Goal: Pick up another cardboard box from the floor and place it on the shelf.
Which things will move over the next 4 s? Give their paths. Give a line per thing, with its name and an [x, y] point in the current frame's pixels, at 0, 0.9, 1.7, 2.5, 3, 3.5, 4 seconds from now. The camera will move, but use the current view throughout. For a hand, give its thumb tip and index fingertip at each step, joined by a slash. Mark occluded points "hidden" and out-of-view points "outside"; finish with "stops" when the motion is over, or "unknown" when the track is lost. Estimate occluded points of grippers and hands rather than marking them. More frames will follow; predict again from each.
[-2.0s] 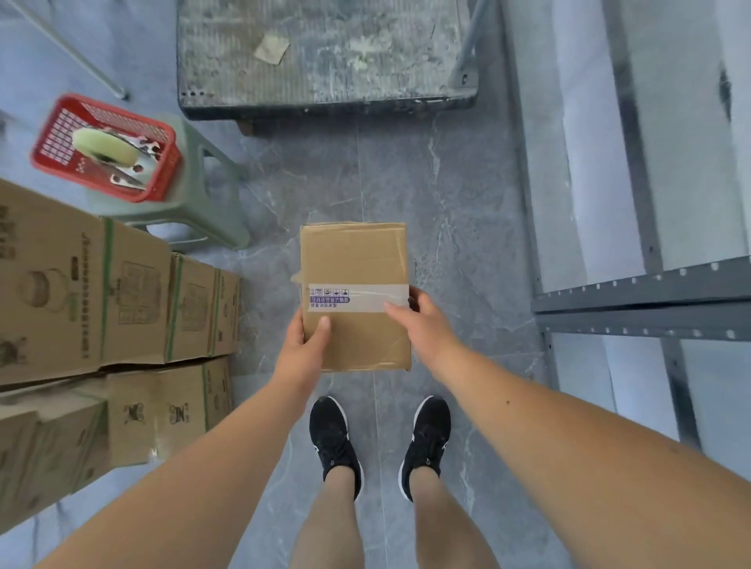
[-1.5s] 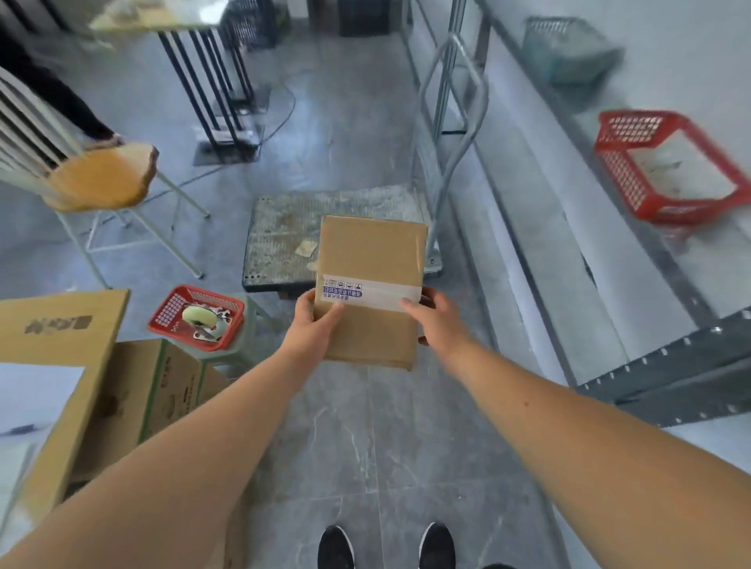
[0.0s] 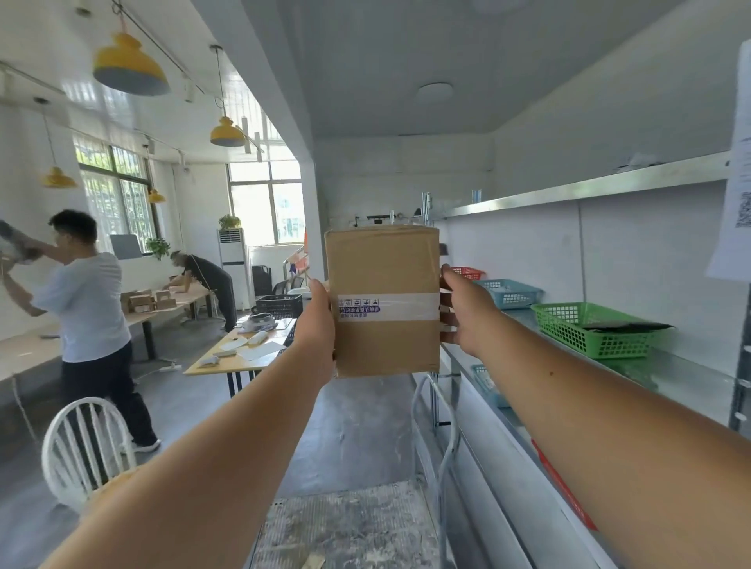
cardboard box with tape and 济南 label: [384, 302] [386, 311] [385, 294] [371, 300] [370, 312] [367, 318] [352, 315]
left hand: [312, 271]/[342, 295] [304, 285]/[340, 310] [308, 287]/[340, 308] [301, 287]/[323, 301] [316, 290]/[330, 306] [328, 305]/[327, 308] [337, 307]/[302, 298]
right hand: [438, 267]/[423, 283] [433, 279]/[420, 298] [435, 268]/[422, 288] [416, 251]/[395, 280] [409, 260]/[397, 279] [401, 283]/[393, 281] [377, 317]/[392, 310]

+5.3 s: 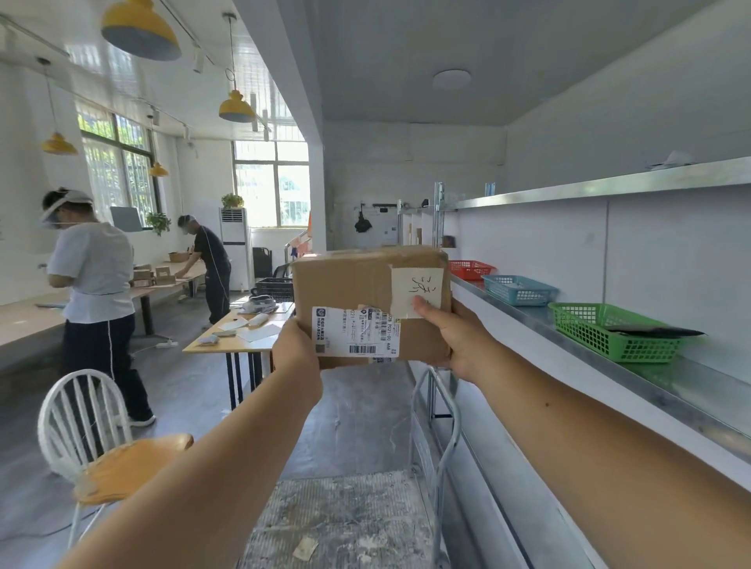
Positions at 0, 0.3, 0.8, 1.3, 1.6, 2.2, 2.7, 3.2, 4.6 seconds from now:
cardboard box with tape and 济南 label: [372, 307] [366, 309] [370, 298] [378, 298] [378, 300] [373, 304] [373, 333] [387, 322] [528, 363]
left hand: [298, 329]/[321, 323] [278, 314]/[309, 319] [283, 306]/[312, 316] [316, 290]/[327, 316] [310, 294]/[329, 297] [327, 302]/[342, 307] [318, 301]/[350, 318] [341, 311]/[352, 312] [474, 347]/[497, 348]
right hand: [409, 301]/[413, 295] [409, 315]/[416, 292] [414, 289]/[416, 284] [400, 290]/[390, 293] [427, 286]/[401, 298] [421, 286]/[392, 297] [418, 289]/[389, 330] [431, 303]/[403, 319] [588, 358]/[570, 381]

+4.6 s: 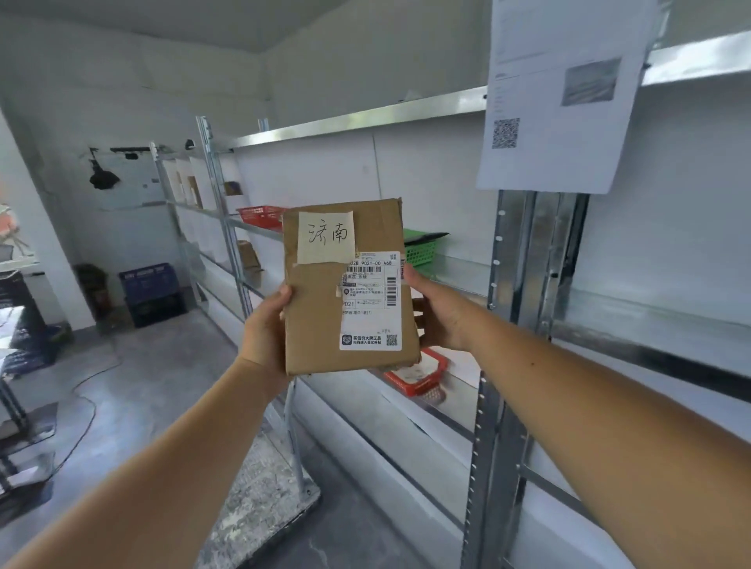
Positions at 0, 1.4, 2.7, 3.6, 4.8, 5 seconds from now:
cardboard box with tape and 济南 label: [350, 287] outside hidden hidden hidden hidden
left hand: [299, 288]/[319, 283] outside unknown
right hand: [395, 268]/[383, 293] outside unknown

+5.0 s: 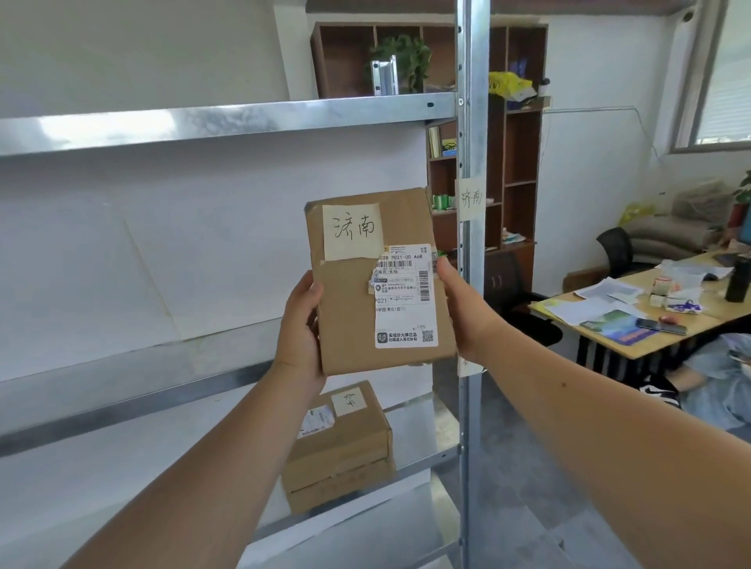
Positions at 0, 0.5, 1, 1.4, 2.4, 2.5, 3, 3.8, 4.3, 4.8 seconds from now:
cardboard box with tape and 济南 label: [379, 282] [389, 257] [401, 256] [397, 258] [362, 301] [367, 304] [359, 310] [326, 307] [310, 304] [312, 302]
left hand: [325, 284]/[338, 274] [344, 258]/[341, 241] [355, 266]/[355, 248] [352, 255]/[355, 266] [290, 289]/[328, 292] [302, 286]/[328, 294] [311, 335]/[279, 326] [285, 337]/[242, 324] [259, 346]/[248, 330] [273, 356]/[252, 329]
right hand: [428, 259]/[401, 273] [440, 238]/[412, 252] [450, 229]/[418, 250] [442, 228]/[410, 249] [409, 268]/[397, 294] [415, 289]/[400, 302] [404, 326]/[408, 312] [388, 313]/[407, 297] [360, 334]/[379, 305] [355, 332]/[380, 305]

